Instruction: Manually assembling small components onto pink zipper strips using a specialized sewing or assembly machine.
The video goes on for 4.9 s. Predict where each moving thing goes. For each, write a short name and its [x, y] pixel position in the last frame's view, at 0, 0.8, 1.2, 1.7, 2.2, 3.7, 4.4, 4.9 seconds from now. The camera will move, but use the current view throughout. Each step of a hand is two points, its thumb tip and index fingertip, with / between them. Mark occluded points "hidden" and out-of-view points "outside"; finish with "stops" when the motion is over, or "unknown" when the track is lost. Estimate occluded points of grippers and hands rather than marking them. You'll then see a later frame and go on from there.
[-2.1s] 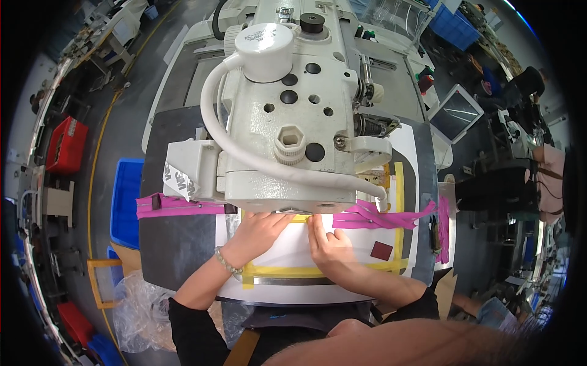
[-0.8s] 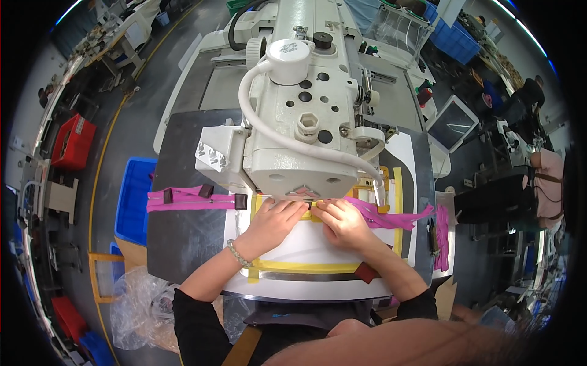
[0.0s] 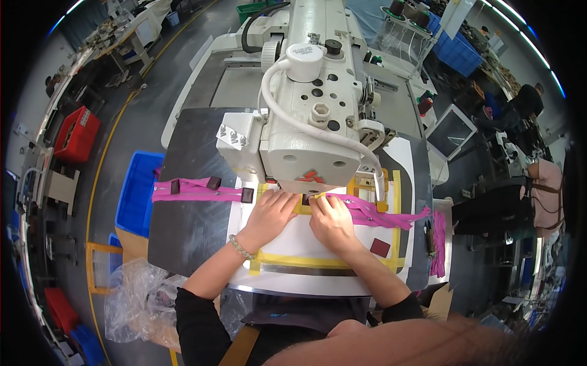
left hand: [293, 215]/[297, 196] [297, 213]/[302, 196] [296, 212]/[301, 196] [293, 212]/[301, 195] [286, 212]/[294, 195] [290, 213]/[284, 180] [296, 218]/[288, 185] [299, 218]/[288, 195]
right hand: [318, 215]/[314, 202] [306, 222]/[310, 199] [304, 221]/[311, 198] [302, 220]/[308, 199] [305, 223]/[307, 205] [317, 223]/[317, 211] [327, 196]/[332, 175] [325, 205]/[318, 194]

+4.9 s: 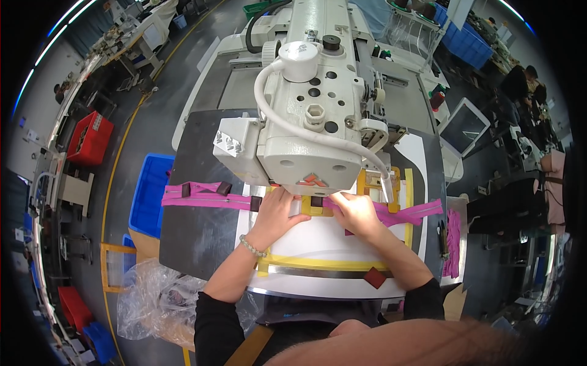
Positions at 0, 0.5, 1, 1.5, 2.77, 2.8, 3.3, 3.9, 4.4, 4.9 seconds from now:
pink zipper strip with dark end tab: [382, 210] [386, 222] [384, 224] [234, 229] [197, 179] stops
dark red leather patch: [375, 277] [375, 277] [375, 277] [375, 277] [342, 228] [340, 225] [340, 241] [336, 232] [334, 233] [334, 226]
left hand: [309, 218]/[298, 196] [308, 222]/[301, 207] [318, 213]/[315, 196] [238, 204]/[225, 185] [333, 244]/[345, 229] [331, 242]/[342, 229] [333, 246]/[336, 240] [331, 237]/[327, 233] [330, 232]/[324, 233] [333, 231]/[323, 228]
right hand: [335, 205]/[328, 195] [337, 230]/[324, 218] [350, 229]/[337, 208] [321, 283]/[298, 274] [347, 221]/[334, 229] [346, 217]/[332, 225] [340, 230]/[338, 232] [339, 230]/[332, 227] [330, 238]/[330, 232] [333, 232]/[332, 229]

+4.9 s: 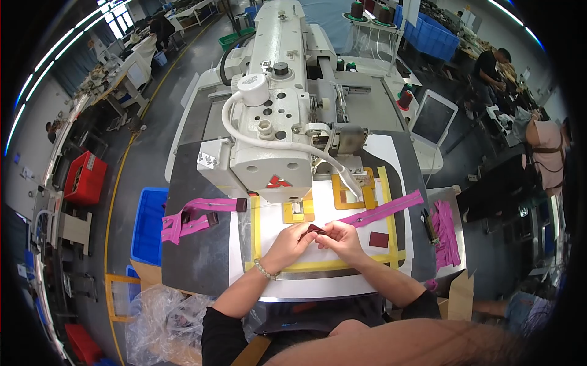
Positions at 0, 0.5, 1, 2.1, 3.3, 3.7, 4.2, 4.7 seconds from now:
dark red leather patch: [316, 229] [315, 230] [315, 228] [315, 231] [316, 234] [316, 235] [317, 235] [298, 215]
left hand: [317, 235]/[309, 234] [314, 234]/[308, 236] [314, 232]/[308, 235] [313, 232]/[307, 237] [311, 235]/[309, 239] [311, 236]/[303, 243] [312, 237]/[301, 242] [294, 216]/[291, 217]
right hand: [318, 237]/[317, 235] [317, 238]/[317, 236] [317, 237]/[316, 236] [315, 237]/[316, 239] [312, 243]/[319, 246] [311, 244]/[318, 247] [311, 244]/[317, 247] [300, 213]/[305, 218]

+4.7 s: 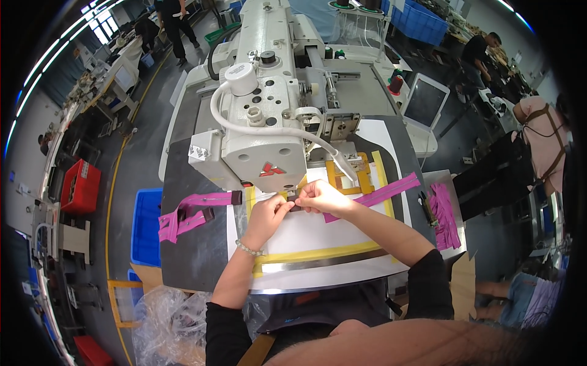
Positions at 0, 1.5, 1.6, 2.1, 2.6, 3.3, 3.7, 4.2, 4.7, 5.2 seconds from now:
pink zipper strip: [376, 197] [376, 197] [376, 197] [376, 197] [376, 197] [376, 197] [372, 198] [387, 183] [348, 183] [341, 187]
left hand: [290, 205]/[287, 207] [294, 217]/[289, 196] [294, 217]/[288, 197] [287, 218]/[287, 202] stops
right hand: [295, 202]/[301, 207] [317, 206]/[305, 197] [318, 207]/[304, 199] [318, 213]/[302, 202] [316, 218]/[302, 201] [386, 229]/[388, 219] [360, 213]/[359, 203] [385, 190]/[386, 184] [335, 190]/[336, 186] [330, 197]/[321, 192]

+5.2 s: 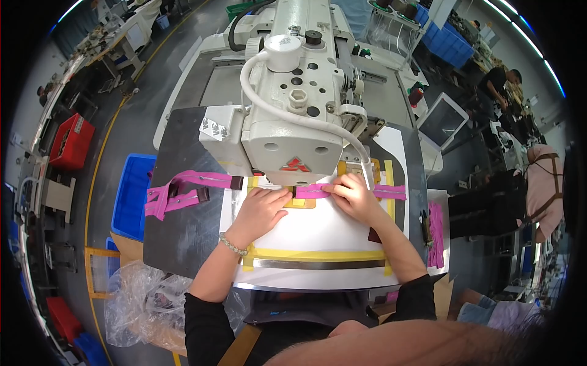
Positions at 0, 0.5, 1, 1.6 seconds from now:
right hand: [335, 198]/[328, 190] [330, 200]/[324, 193] [328, 201]/[324, 194] [316, 192]/[314, 183]

